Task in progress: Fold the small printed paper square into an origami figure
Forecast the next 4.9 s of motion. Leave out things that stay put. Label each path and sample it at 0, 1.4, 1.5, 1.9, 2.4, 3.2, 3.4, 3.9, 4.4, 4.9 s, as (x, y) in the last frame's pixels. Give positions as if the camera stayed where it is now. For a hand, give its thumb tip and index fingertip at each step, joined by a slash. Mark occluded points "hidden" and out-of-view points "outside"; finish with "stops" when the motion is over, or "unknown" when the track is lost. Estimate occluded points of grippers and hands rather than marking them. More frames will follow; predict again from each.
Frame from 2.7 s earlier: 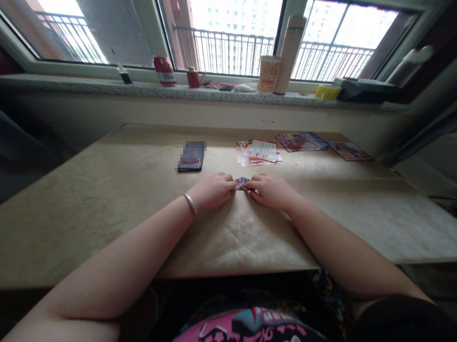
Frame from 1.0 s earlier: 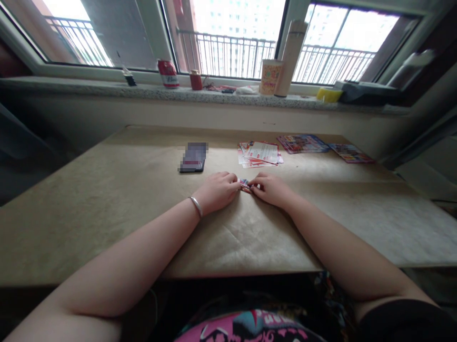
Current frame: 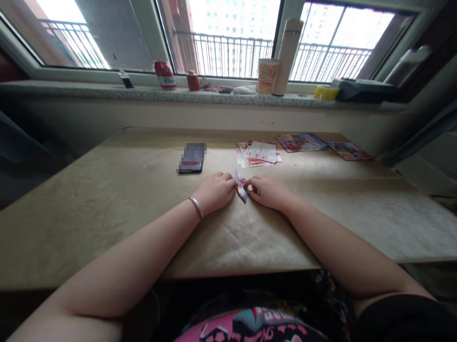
left hand: (236, 189)/(234, 187) (236, 190)/(244, 186) (235, 190)/(243, 187) (237, 191)/(238, 191) stops

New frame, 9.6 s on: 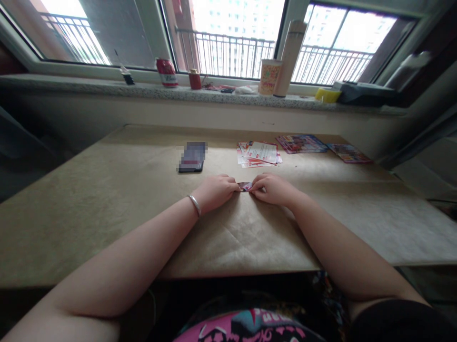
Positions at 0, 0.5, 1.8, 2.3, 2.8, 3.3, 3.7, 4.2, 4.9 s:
right hand: (254, 192)/(250, 194) (253, 192)/(250, 193) (244, 190)/(244, 189) (244, 187)/(245, 188) (244, 186)/(244, 187) (245, 185)/(245, 185) (245, 184)/(244, 184) (245, 183)/(244, 183) (245, 189)/(246, 186)

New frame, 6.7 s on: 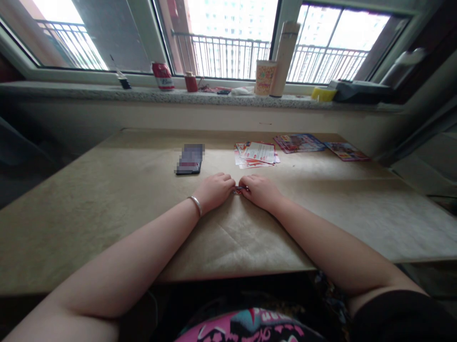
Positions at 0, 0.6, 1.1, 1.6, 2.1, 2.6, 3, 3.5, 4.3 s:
small printed origami paper: (239, 190) (239, 190) (239, 192) (240, 191) (239, 191) (240, 191) (240, 190) (240, 189) (231, 174)
left hand: (235, 188)/(231, 190) (236, 189)/(231, 190) (237, 190)/(230, 190) (236, 190)/(229, 190) (236, 190)/(230, 190) (235, 189)/(230, 189) (235, 188)/(230, 189) (234, 188)/(229, 189) (235, 174)/(231, 174)
right hand: (241, 189)/(241, 189) (240, 189)/(243, 189) (244, 190)/(247, 190) (245, 189)/(248, 189) (243, 188)/(245, 189) (246, 188)/(248, 189) (247, 186)/(249, 188) (250, 186)/(251, 188) (239, 186)/(242, 177)

